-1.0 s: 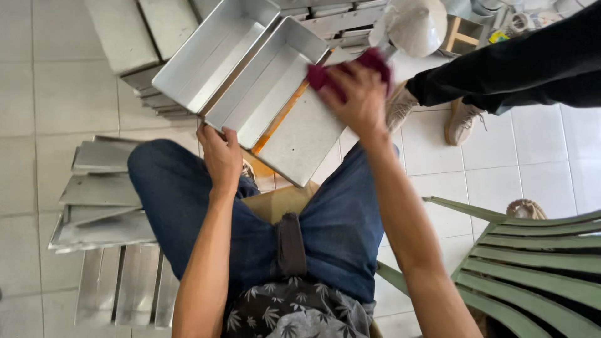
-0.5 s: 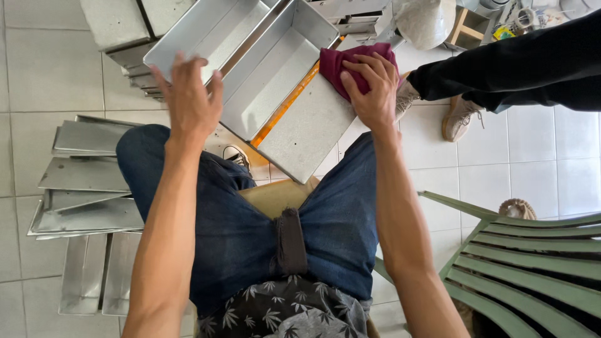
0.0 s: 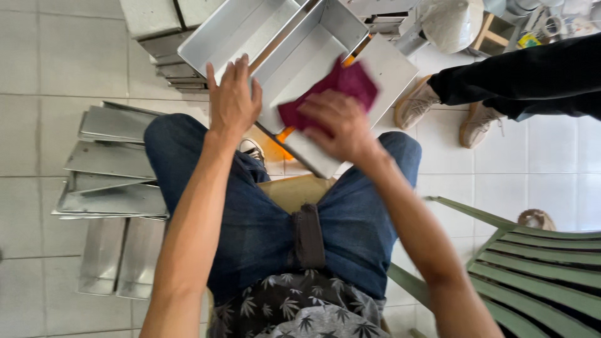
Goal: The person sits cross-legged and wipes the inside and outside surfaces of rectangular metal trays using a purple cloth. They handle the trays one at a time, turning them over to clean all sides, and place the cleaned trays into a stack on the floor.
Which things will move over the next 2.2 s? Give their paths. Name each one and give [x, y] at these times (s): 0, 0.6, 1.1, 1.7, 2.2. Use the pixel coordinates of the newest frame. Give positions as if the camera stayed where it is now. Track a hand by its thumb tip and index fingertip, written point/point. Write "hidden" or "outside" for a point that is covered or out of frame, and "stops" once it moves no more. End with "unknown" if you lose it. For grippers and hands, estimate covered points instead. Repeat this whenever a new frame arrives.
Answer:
joined three-section metal loaf tray: [300, 64] [302, 67] [314, 59] [318, 54] [314, 52]
purple cloth: [333, 94] [390, 115] [424, 51] outside [304, 12]
left hand: [257, 86]/[247, 61] [220, 29]/[212, 20] [208, 71]/[203, 68] [232, 92]/[227, 90] [230, 97]/[232, 93]
right hand: [308, 134]/[305, 112] [393, 105]/[381, 121] [413, 61]/[416, 71] [378, 5]/outside [311, 49]/[293, 24]

